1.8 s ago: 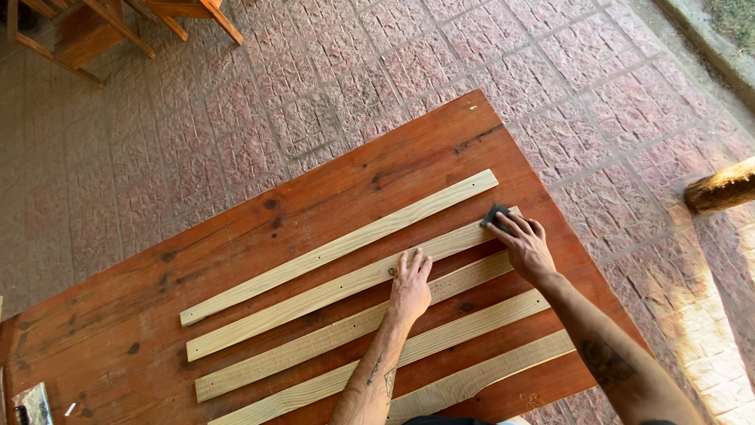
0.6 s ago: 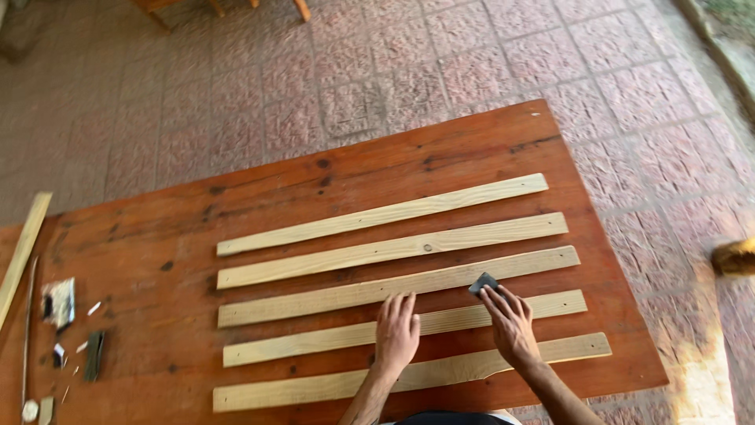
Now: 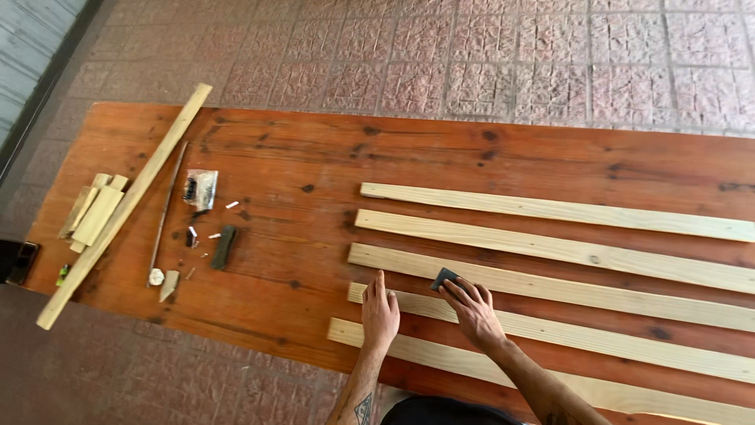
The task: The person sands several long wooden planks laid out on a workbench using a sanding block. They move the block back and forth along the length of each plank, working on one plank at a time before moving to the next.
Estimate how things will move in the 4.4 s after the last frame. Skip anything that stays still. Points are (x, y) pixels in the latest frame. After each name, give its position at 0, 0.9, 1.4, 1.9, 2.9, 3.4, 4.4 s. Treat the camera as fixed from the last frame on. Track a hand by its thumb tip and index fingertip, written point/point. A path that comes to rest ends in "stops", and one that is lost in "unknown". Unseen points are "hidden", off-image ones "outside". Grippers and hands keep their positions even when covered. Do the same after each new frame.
dark gray sanding block: (446, 281) (375, 260) (372, 259) (385, 257) (415, 270) (404, 270) (439, 264)
left hand: (392, 291)/(380, 270) (354, 264)/(359, 241) (356, 266)/(363, 244) (360, 271)/(367, 257) (362, 282)/(370, 255) (370, 279)/(378, 256) (383, 284)/(390, 261)
right hand: (460, 306)/(439, 287) (390, 285)/(370, 272) (380, 286)/(359, 269) (391, 280)/(376, 263) (423, 294)/(407, 276) (413, 295)/(395, 279) (444, 292)/(431, 269)

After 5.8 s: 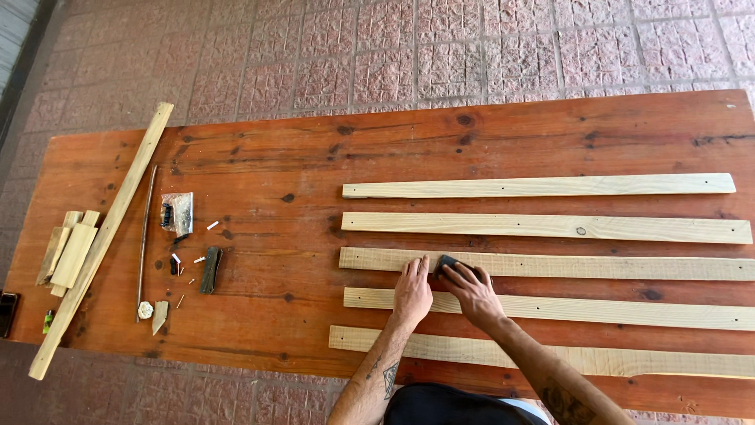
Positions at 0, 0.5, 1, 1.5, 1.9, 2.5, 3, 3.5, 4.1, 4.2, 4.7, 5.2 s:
dark gray sanding block: (447, 267) (471, 258) (503, 261) (488, 274) (479, 256) (507, 256) (524, 271) (511, 277) (524, 269) (535, 273) (540, 270) (561, 265)
left hand: (423, 283)/(427, 257) (428, 285)/(431, 263) (433, 285)/(439, 263) (436, 286)/(445, 265) (437, 288)/(442, 264) (437, 293)/(446, 269) (451, 285)/(454, 268) (458, 286)/(457, 266) (516, 283)/(514, 258) (515, 283)/(512, 259) (512, 283)/(510, 265) (515, 285)/(517, 264)
right hand: (462, 293)/(439, 279) (486, 282)/(464, 268) (520, 286)/(494, 270) (508, 301)/(481, 284) (490, 286)/(470, 264) (514, 284)/(496, 262) (539, 302)/(515, 280) (532, 304)/(504, 290) (540, 295)/(515, 278) (554, 300)/(527, 284) (558, 295)/(532, 280) (576, 292)/(554, 272)

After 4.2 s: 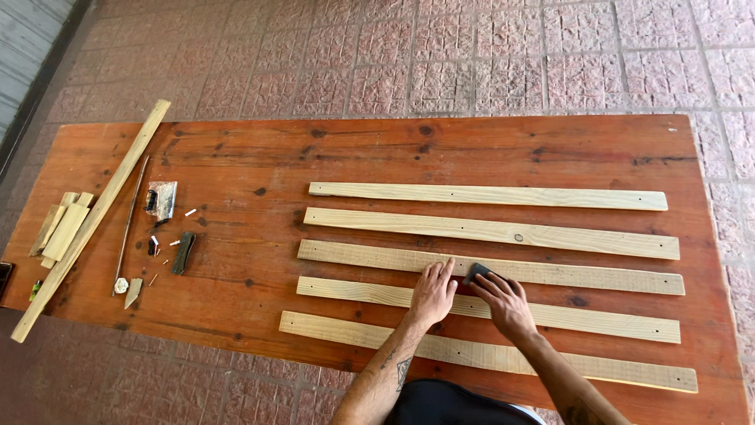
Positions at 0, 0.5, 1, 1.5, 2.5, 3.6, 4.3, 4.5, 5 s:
dark gray sanding block: (478, 274) (482, 271) (503, 268) (550, 267) (550, 275) (581, 269) (582, 277) (609, 283) (596, 285)
left hand: (455, 281)/(454, 258) (454, 281)/(455, 264) (458, 284)/(463, 265) (485, 288)/(492, 268) (497, 296)/(509, 271) (514, 296)/(522, 273) (515, 299)/(528, 276) stops
right hand: (493, 300)/(469, 284) (496, 296)/(474, 280) (515, 295)/(495, 274) (558, 298)/(543, 273) (564, 305)/(542, 282) (586, 299)/(571, 274) (591, 305)/(571, 281) (620, 314)/(600, 290) (606, 316)/(585, 290)

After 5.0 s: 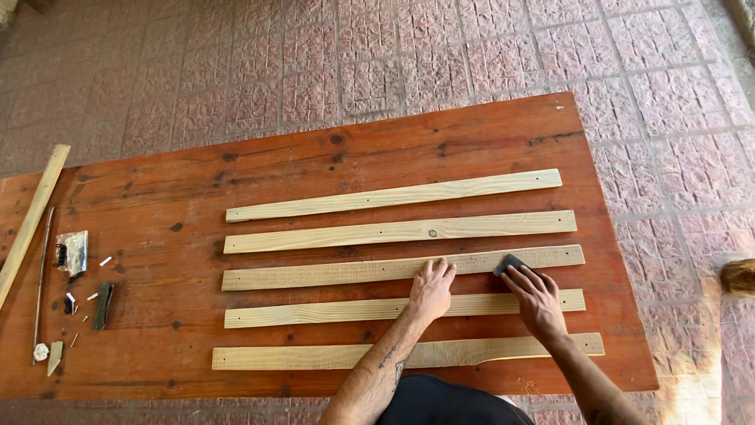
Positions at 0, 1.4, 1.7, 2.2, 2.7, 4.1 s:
dark gray sanding block: (510, 267) (566, 264) (577, 252) (581, 255) (544, 286) (256, 318)
left hand: (444, 290)/(453, 269) (443, 285)/(456, 263) (443, 285)/(456, 263) (441, 287)/(456, 264) (446, 299)/(452, 273) (241, 315)/(241, 299)
right hand: (522, 295)/(500, 274) (579, 290)/(558, 265) (583, 279)/(567, 250) (592, 282)/(571, 257) (554, 313)/(537, 288) (270, 333)/(253, 328)

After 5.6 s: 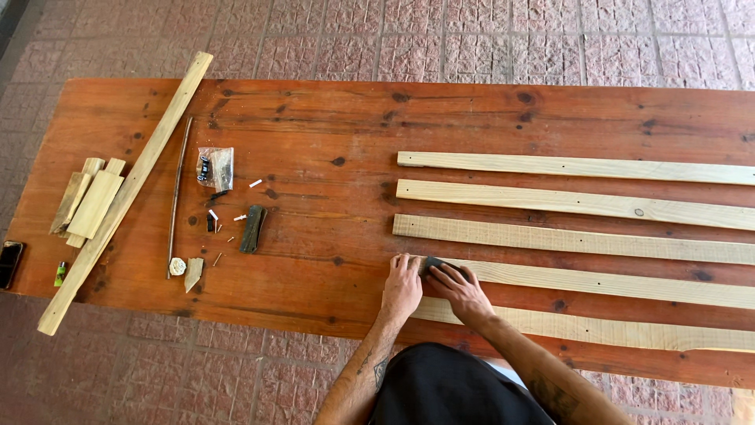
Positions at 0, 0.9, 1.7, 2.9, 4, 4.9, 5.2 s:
dark gray sanding block: (432, 268) (451, 260) (447, 260) (508, 269) (484, 272) (532, 270) (509, 277)
left hand: (415, 275)/(419, 259) (420, 276)/(422, 259) (422, 278)/(425, 260) (435, 286)/(443, 263) (468, 283)/(470, 259) stops
right hand: (450, 292)/(428, 279) (460, 288)/(442, 265) (458, 287)/(439, 267) (515, 297)/(499, 273) (495, 301)/(475, 279) (545, 300)/(523, 275) (527, 304)/(501, 286)

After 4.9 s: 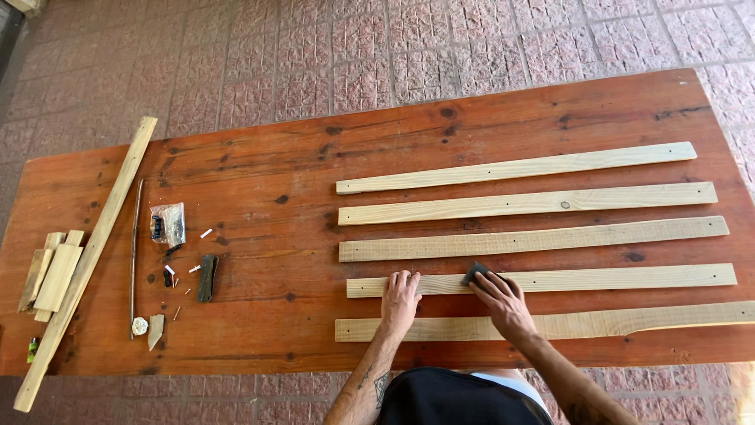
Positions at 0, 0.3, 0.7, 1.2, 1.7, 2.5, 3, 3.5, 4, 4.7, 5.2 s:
dark gray sanding block: (477, 276) (456, 286) (469, 275) (493, 274) (524, 282) (531, 271) (565, 279) (535, 285) (550, 275) (582, 279) (606, 267)
left hand: (420, 297)/(418, 276) (423, 297)/(418, 275) (450, 299)/(451, 278) (455, 300)/(455, 280) (461, 296)/(456, 275) (481, 304)/(479, 281) (480, 303)/(481, 282) (481, 304)/(483, 282) (512, 303)/(512, 279) (561, 301)/(560, 280) (566, 306)/(568, 279)
right hand: (493, 304)/(469, 283) (476, 311)/(449, 297) (485, 299)/(462, 285) (509, 299)/(486, 284) (548, 303)/(520, 290) (546, 299)/(526, 281) (578, 305)/(556, 286) (547, 311)/(525, 292) (565, 300)/(540, 282) (600, 301)/(575, 289) (623, 293)/(599, 277)

